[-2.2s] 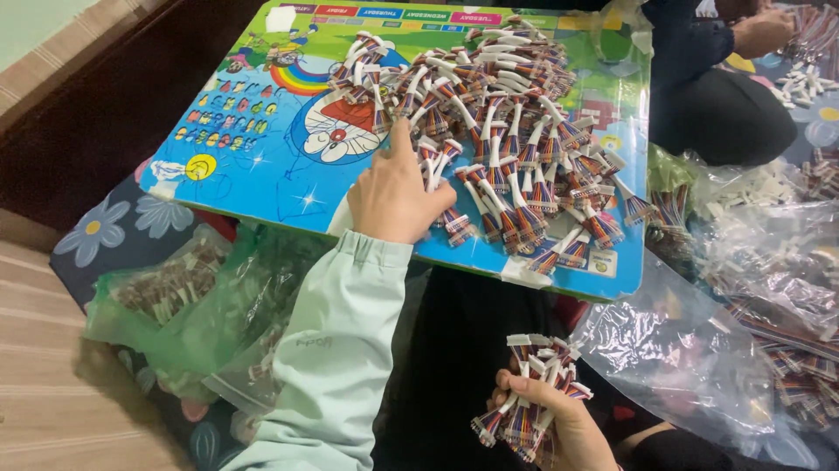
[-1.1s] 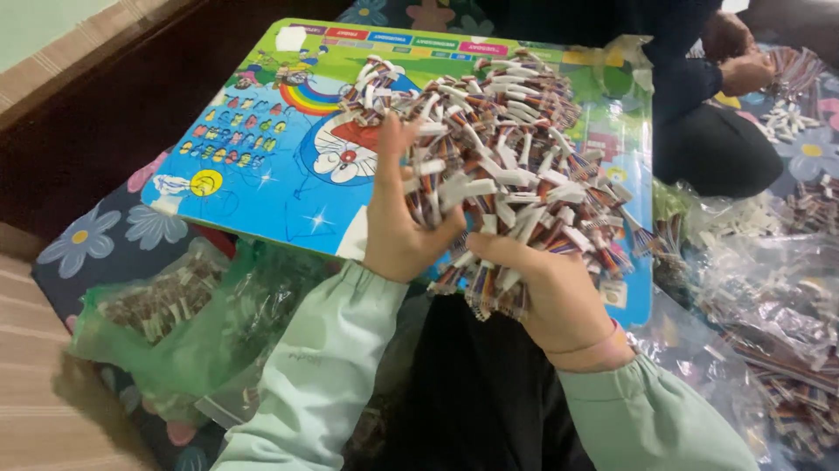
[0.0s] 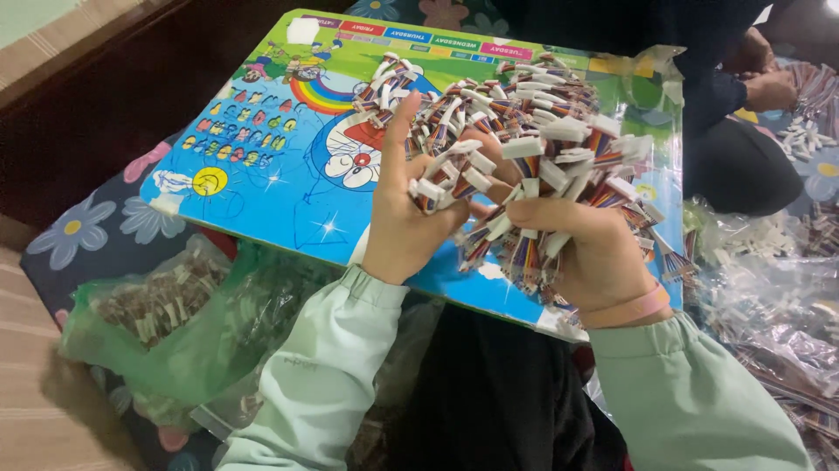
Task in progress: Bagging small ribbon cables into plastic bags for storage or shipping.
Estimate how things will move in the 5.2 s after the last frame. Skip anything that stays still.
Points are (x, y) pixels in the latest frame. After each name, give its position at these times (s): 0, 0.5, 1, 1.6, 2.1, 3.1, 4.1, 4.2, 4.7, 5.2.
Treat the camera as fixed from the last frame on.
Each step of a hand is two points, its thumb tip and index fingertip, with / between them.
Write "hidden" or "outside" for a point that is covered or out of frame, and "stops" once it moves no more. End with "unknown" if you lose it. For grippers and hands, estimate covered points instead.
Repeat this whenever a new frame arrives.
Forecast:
large bundle of ribbon cables: (564, 196) (553, 196) (565, 202) (564, 437) outside outside outside outside outside outside
small bunch of ribbon cables: (452, 178) (456, 186) (466, 193) (595, 355) (626, 422) (624, 431) (670, 413) (679, 415) (682, 411) (672, 417)
left hand: (479, 214)/(411, 99) (477, 213)/(433, 101) (484, 217)/(432, 108) (599, 389)/(607, 247) (653, 450)/(649, 396) (646, 456)/(643, 419) (703, 431)/(692, 425) (712, 434)/(697, 422) (709, 417)/(700, 419) (695, 394)/(686, 399)
right hand: (522, 214)/(500, 166) (516, 216)/(504, 186) (522, 217)/(507, 135) (556, 421)/(554, 351) outside/(574, 442) outside/(572, 462) (610, 466)/(624, 442) (617, 468)/(632, 441) outside/(639, 451) outside/(654, 470)

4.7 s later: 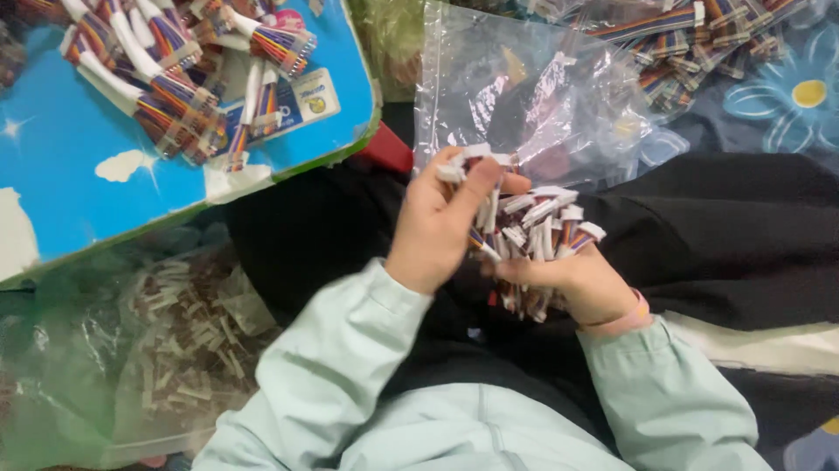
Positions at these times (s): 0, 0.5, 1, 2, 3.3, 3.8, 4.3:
large bundle of ribbon cables: (540, 246) (558, 248) (573, 241) (601, 244) (577, 333) (569, 301) (676, 280)
small bunch of ribbon cables: (475, 183) (475, 195) (425, 193) hidden hidden hidden hidden
left hand: (497, 170)/(503, 175) (478, 152)/(484, 160) (451, 154)/(441, 173) (571, 225)/(539, 149) (626, 307)/(645, 263) (580, 237)/(609, 191) (561, 292)/(559, 270)
right hand: (493, 282)/(500, 236) (526, 296)/(524, 242) (542, 265)/(529, 214) (566, 252)/(565, 231) (541, 348)/(513, 344) (566, 322)/(533, 299) (720, 294)/(671, 219)

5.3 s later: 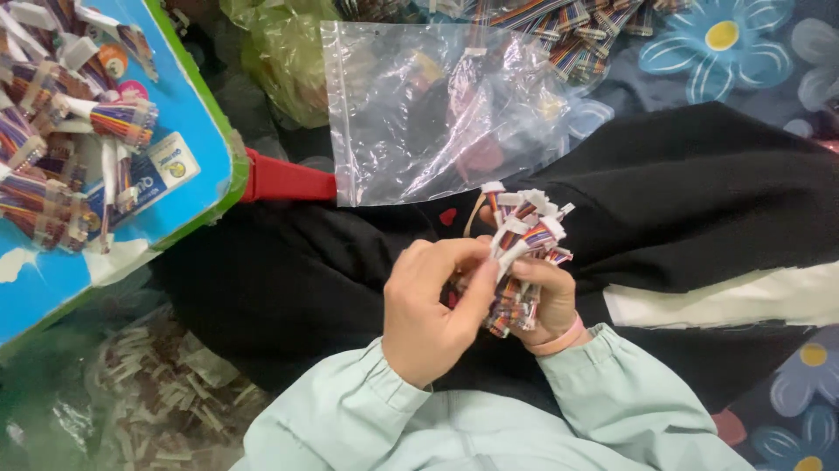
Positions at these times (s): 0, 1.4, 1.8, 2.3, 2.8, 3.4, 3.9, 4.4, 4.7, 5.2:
large bundle of ribbon cables: (518, 259) (465, 248) (508, 201) (500, 213) (519, 218) (533, 205) (515, 224) (501, 193) (556, 154) (489, 143)
clear zip bag: (442, 111) (525, 96) (478, 126) (488, 136) (484, 145) (476, 124) (484, 102) (505, 137) (578, 138) (536, 181)
left hand: (491, 273)/(487, 252) (454, 240)/(462, 217) (458, 230)/(466, 220) (448, 209)/(448, 204) (438, 181)/(447, 187) (440, 176)/(456, 186) (429, 168)/(448, 181) (558, 282)/(552, 278) (556, 318)/(552, 318) (515, 265)/(523, 273)
right hand: (516, 273)/(490, 217) (456, 286)/(439, 194) (459, 239)/(476, 164) (500, 213)/(482, 216) (490, 269)/(507, 146) (491, 241)/(520, 143) (499, 270)/(523, 132) (525, 197)/(517, 115) (536, 155)/(508, 150) (485, 160)/(496, 108)

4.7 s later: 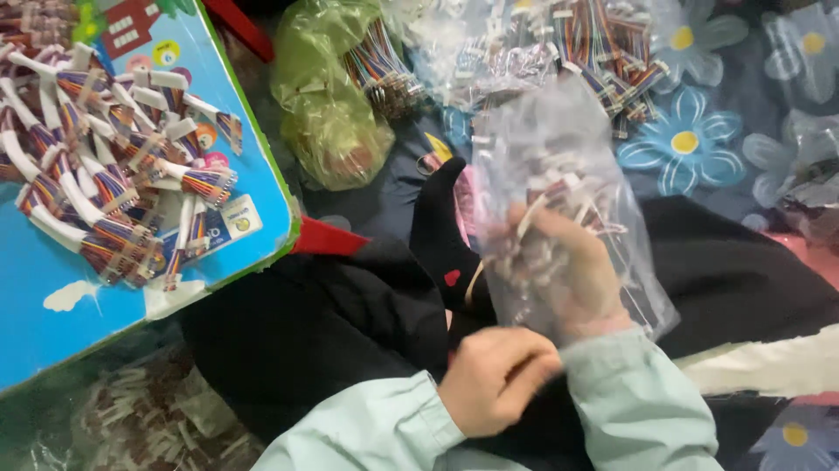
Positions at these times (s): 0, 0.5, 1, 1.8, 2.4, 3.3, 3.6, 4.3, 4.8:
large bundle of ribbon cables: (551, 222) (491, 204) (501, 208) stops
clear zip bag: (566, 209) (528, 240) (514, 256) stops
loose handful of ribbon cables: (128, 209) (128, 209) (128, 209) (126, 212) (115, 207) (107, 191) (88, 196) (82, 186) (145, 198)
left hand: (550, 362)/(547, 362) (511, 314)/(519, 321) (165, 329)/(127, 318) (46, 286)/outside (82, 218)/outside (113, 224)/outside (93, 251)/outside (46, 301)/outside (36, 305)/outside
right hand: (532, 220)/(507, 214) (484, 218)/(494, 175) (500, 321)/(482, 255) outside/(12, 60) outside/(78, 147) (61, 122)/(125, 105) outside (25, 211)/(47, 148) outside/(31, 140)

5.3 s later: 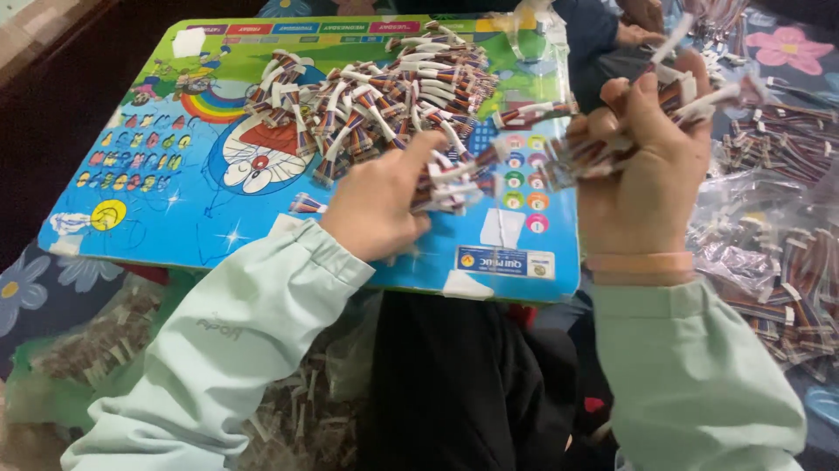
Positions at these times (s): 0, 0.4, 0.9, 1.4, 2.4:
loose handful of ribbon cables: (629, 131) (548, 196) (655, 397) (557, 446) outside
left hand: (412, 216)/(440, 141) (485, 213)/(511, 103) (634, 446)/(649, 352) (579, 396)/(574, 323) (604, 448)/(623, 440)
right hand: (642, 82)/(672, 60) (615, 225)/(600, 189) (610, 414)/(610, 366) (557, 456)/(530, 410) outside/(523, 436)

